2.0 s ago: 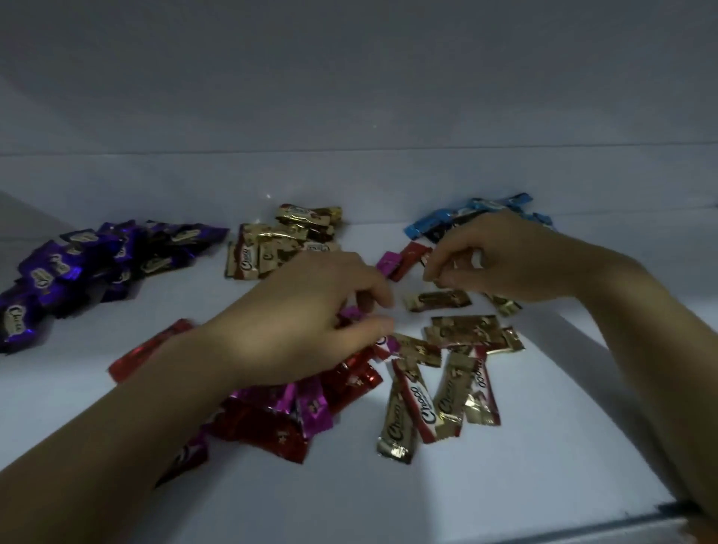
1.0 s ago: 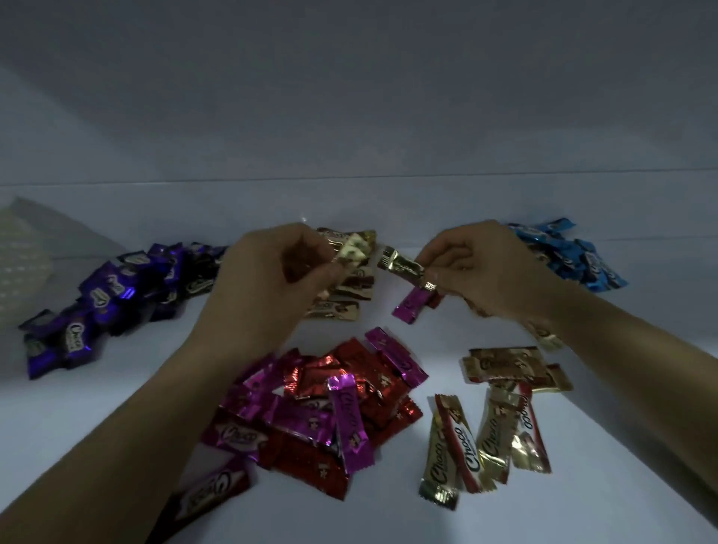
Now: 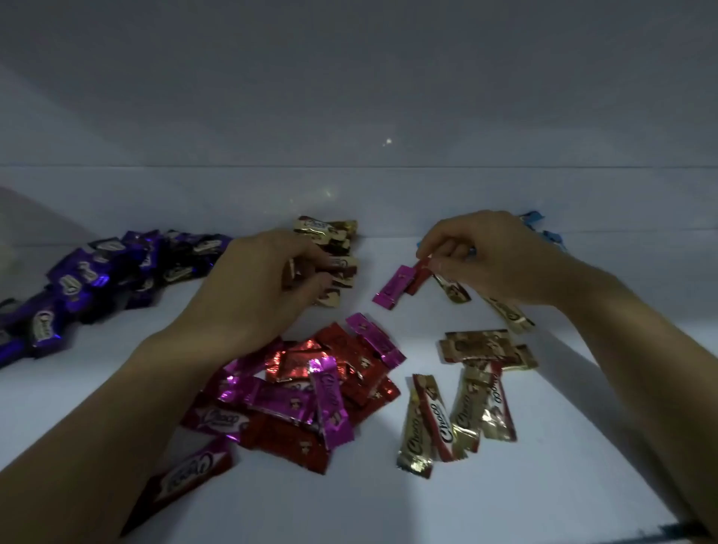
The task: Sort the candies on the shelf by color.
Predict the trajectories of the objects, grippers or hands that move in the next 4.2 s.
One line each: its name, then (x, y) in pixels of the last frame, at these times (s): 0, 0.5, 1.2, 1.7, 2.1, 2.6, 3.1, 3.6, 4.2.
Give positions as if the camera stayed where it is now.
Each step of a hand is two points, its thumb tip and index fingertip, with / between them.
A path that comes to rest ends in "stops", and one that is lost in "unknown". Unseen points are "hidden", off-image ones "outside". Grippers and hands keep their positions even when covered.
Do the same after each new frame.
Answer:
gold candy: (438, 417) (449, 422) (318, 243) (266, 248) hidden hidden hidden hidden hidden
gold candy: (477, 344) (469, 356) (397, 251) (299, 234) hidden hidden hidden hidden hidden
gold candy: (416, 435) (416, 435) (416, 435) (416, 435) (416, 435) (416, 435) (431, 389) (293, 268) hidden
gold candy: (451, 287) (451, 287) (451, 287) (451, 287) (451, 287) (450, 290) (484, 288) (328, 239) hidden
left hand: (325, 276)/(327, 263) (415, 402)/(442, 390) (286, 247)/(293, 253) (264, 245)/(251, 247) (301, 258)/(296, 255) (409, 401)/(450, 412) (416, 381)/(415, 372) (280, 276)/(286, 266) (302, 288)/(286, 273)
right hand: (428, 259)/(419, 257) (478, 356)/(469, 342) (406, 251)/(399, 251) (304, 215)/(319, 215) (405, 228)/(412, 233) (445, 295)/(456, 292) (485, 286)/(489, 278) (349, 242)/(342, 230) (379, 257)/(386, 252)

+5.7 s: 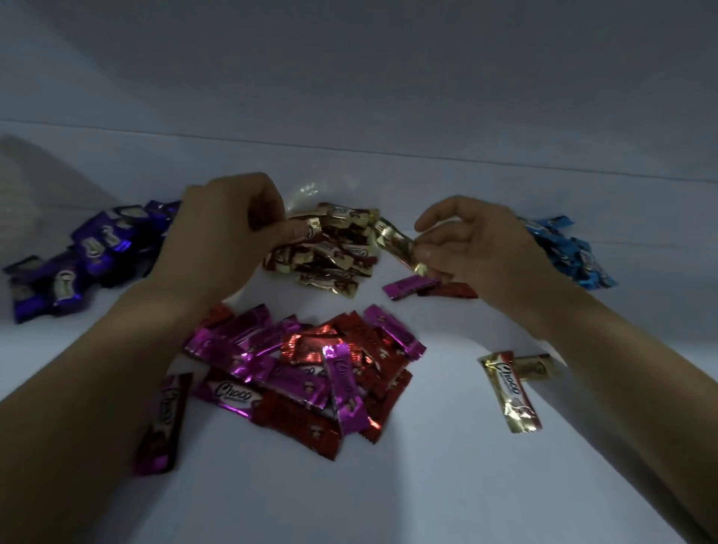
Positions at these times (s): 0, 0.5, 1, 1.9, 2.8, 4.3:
gold candy: (398, 245) (325, 228) (328, 230) (335, 234) hidden hidden
gold candy: (512, 391) (512, 391) (512, 391) (451, 402) (300, 239) hidden
gold candy: (530, 368) (530, 368) (530, 368) (503, 350) (339, 204) hidden
gold candy: (535, 316) (535, 316) (535, 316) (535, 316) hidden (388, 216)
left hand: (307, 229)/(281, 229) (320, 262)/(297, 255) (360, 283)/(357, 269) (424, 377)/(451, 384) (300, 236)/(284, 234) (355, 261)/(376, 263)
right hand: (411, 250)/(412, 234) (337, 224)/(348, 218) (440, 252)/(436, 240) (525, 356)/(528, 348) (351, 204)/(355, 198) (388, 224)/(402, 213)

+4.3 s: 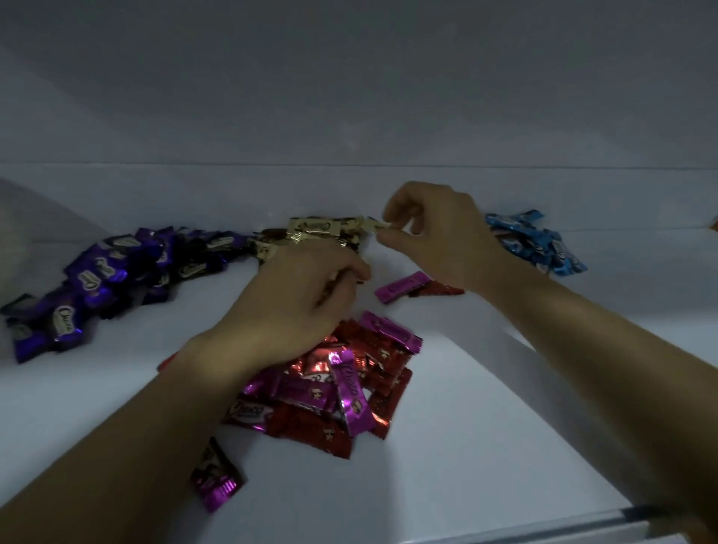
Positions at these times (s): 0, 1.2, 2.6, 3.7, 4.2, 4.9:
gold candy: (376, 224) (372, 258) stops
pink candy: (390, 332) (411, 362) (490, 384) (528, 311) (472, 243) (476, 233)
pink candy: (350, 390) (350, 390) (350, 390) (350, 390) (350, 390) (507, 357)
red candy: hidden hidden hidden hidden (397, 303) (415, 279)
left hand: (350, 269)/(369, 269) (349, 430)/(334, 325) (451, 462)/(415, 322) (459, 313)/(459, 276) (407, 313)/(434, 272) (417, 268)/(435, 249)
right hand: (376, 231)/(388, 221) (417, 340)/(385, 323) (456, 262)/(436, 246) (509, 317)/(491, 297) (456, 251)/(469, 238) (499, 344)/(491, 328)

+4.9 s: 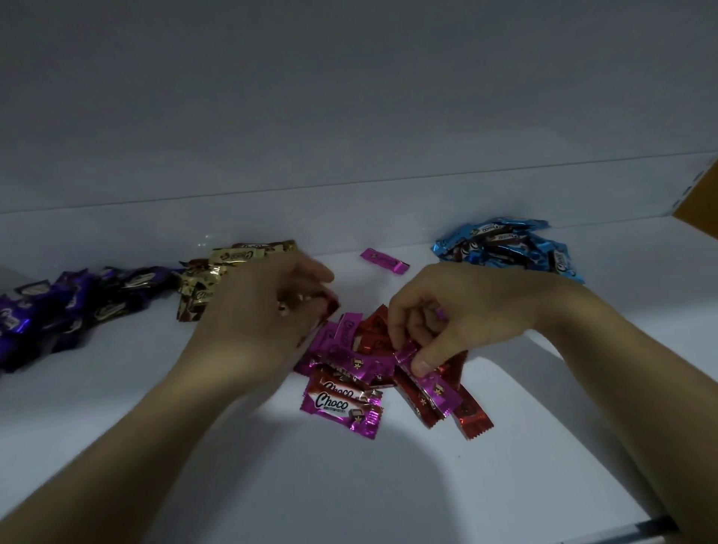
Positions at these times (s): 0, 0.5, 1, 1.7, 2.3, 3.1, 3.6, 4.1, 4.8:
pink candy: (421, 323) (421, 323) (421, 323) (421, 323) (425, 323) (421, 287) (390, 254) (390, 254) hidden
pink candy: (429, 380) (456, 336) (400, 295) (395, 277) (391, 263) (391, 263) hidden hidden hidden
red candy: (322, 305) (384, 263) (380, 265) (380, 263) (415, 395) stops
pink candy: hidden hidden hidden hidden (322, 350) (372, 267) stops
pink candy: (359, 365) (359, 365) (359, 365) (359, 365) (359, 365) (359, 365) (359, 365) (360, 363) (391, 256)
pink candy: (346, 333) (346, 333) (346, 333) (346, 333) (346, 333) (346, 333) (346, 336) (317, 325) (344, 294)
left hand: (325, 293)/(338, 272) (359, 239)/(361, 222) (338, 295)/(355, 284) (320, 311)/(343, 289) (329, 365)/(341, 344) (343, 273)/(347, 273) (349, 319)/(366, 305) (314, 289)/(322, 293) (318, 289)/(329, 283)
right hand: (410, 368)/(404, 351) (447, 302)/(437, 299) (414, 271)/(408, 268) (386, 273)/(394, 264) (423, 318)/(420, 311) (438, 283)/(432, 280) (409, 248)/(408, 241) (374, 381)/(360, 355) (399, 250)/(411, 251)

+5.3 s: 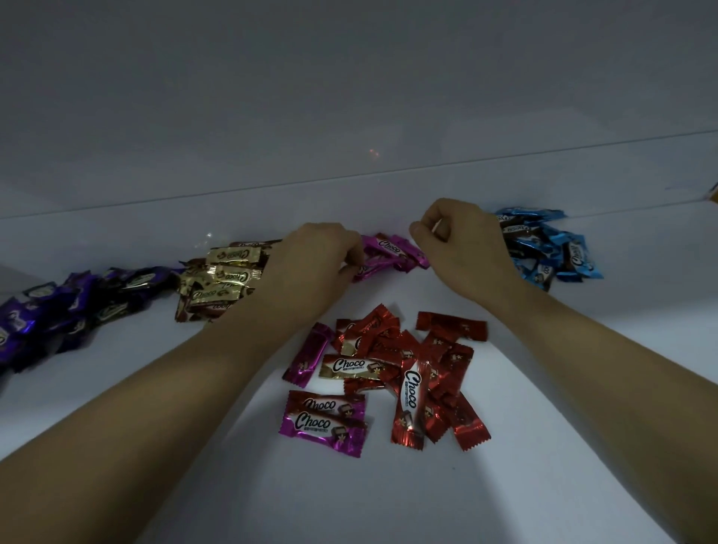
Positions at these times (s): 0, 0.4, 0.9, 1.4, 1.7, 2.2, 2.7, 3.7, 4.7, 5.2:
pink candy: (309, 353) (309, 353) (301, 365) (291, 333) (312, 337) (370, 246) hidden hidden hidden hidden
pink candy: (322, 430) (322, 430) (318, 416) (340, 291) (387, 246) hidden hidden hidden hidden hidden
gold candy: (357, 367) (357, 367) (357, 367) (357, 367) (357, 367) (357, 367) (357, 367) (346, 336) (244, 298) (244, 299)
gold candy: hidden hidden hidden hidden hidden (386, 317) (386, 317) (375, 278) (240, 258) (240, 258)
left hand: (354, 267)/(361, 263) (315, 320)/(327, 302) (302, 359)/(309, 347) (283, 332)/(287, 313) (301, 346)/(293, 330) (359, 257)/(348, 248) (338, 316)/(341, 310) (320, 350)/(310, 347) (226, 285)/(205, 293) (344, 393)/(338, 384)
right hand: (416, 222)/(425, 238) (344, 311)/(347, 312) (336, 434)/(349, 411) (372, 299)/(362, 302) (413, 258)/(407, 257) (420, 236)/(423, 245) (380, 285)/(369, 275) (396, 262)/(388, 260) (268, 229)/(292, 226) (410, 332)/(398, 335)

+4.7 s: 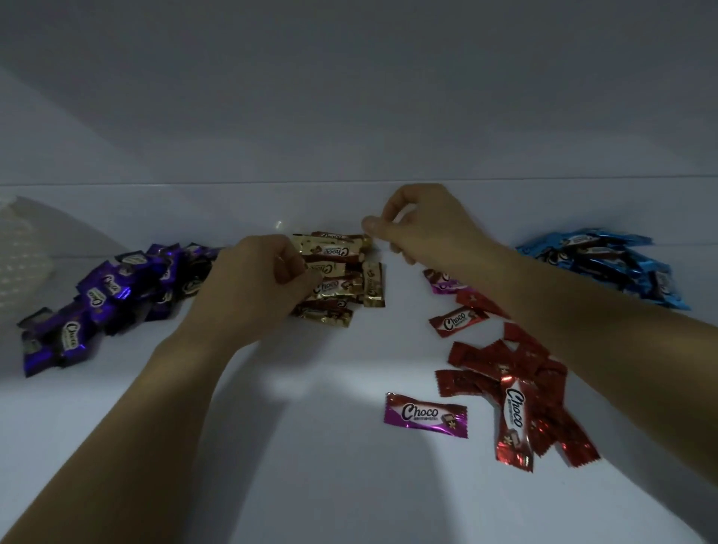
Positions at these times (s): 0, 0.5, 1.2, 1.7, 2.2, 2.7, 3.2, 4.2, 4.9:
red candy: (515, 421) (515, 421) (515, 421) (515, 421) (515, 421) (515, 421) (515, 421) (490, 425) (497, 419)
pink candy: (426, 415) (427, 416) (438, 393) (449, 261) (444, 264) (439, 266) stops
red candy: (542, 342) (542, 342) (542, 342) (542, 342) (542, 342) (559, 342) (575, 343) hidden hidden
red candy: (571, 439) (571, 439) (571, 439) (571, 439) (571, 439) (571, 439) (571, 439) (587, 459) (567, 431)
red candy: (458, 321) (458, 321) (458, 321) (458, 321) (458, 321) (458, 321) (458, 321) (468, 349) hidden
red candy: (482, 302) (482, 302) (497, 306) (539, 320) (539, 320) (539, 320) (539, 320) hidden hidden
red candy: (462, 384) (462, 384) (462, 384) (462, 384) (462, 384) (460, 370) (470, 363) (440, 397) (452, 374)
red candy: (477, 359) (477, 359) (477, 359) (477, 359) (477, 359) (574, 379) (580, 397) stops
red candy: (542, 432) (542, 432) (542, 432) (542, 432) (542, 432) (542, 432) (542, 432) (522, 429) hidden
left hand: (321, 274)/(303, 279) (452, 396)/(448, 386) (428, 398)/(426, 379) (431, 254)/(430, 257) (479, 298)/(471, 289) (470, 381)/(473, 371) (486, 372)/(492, 345) (433, 305)/(443, 318) (465, 393)/(463, 338)
right hand: (370, 223)/(390, 223) (516, 343)/(503, 344) (482, 311)/(461, 293) (518, 273)/(507, 278) (522, 333)/(510, 326) (567, 384)/(542, 360) (593, 375)/(553, 348) (474, 387)/(469, 328) (527, 343)/(515, 324)

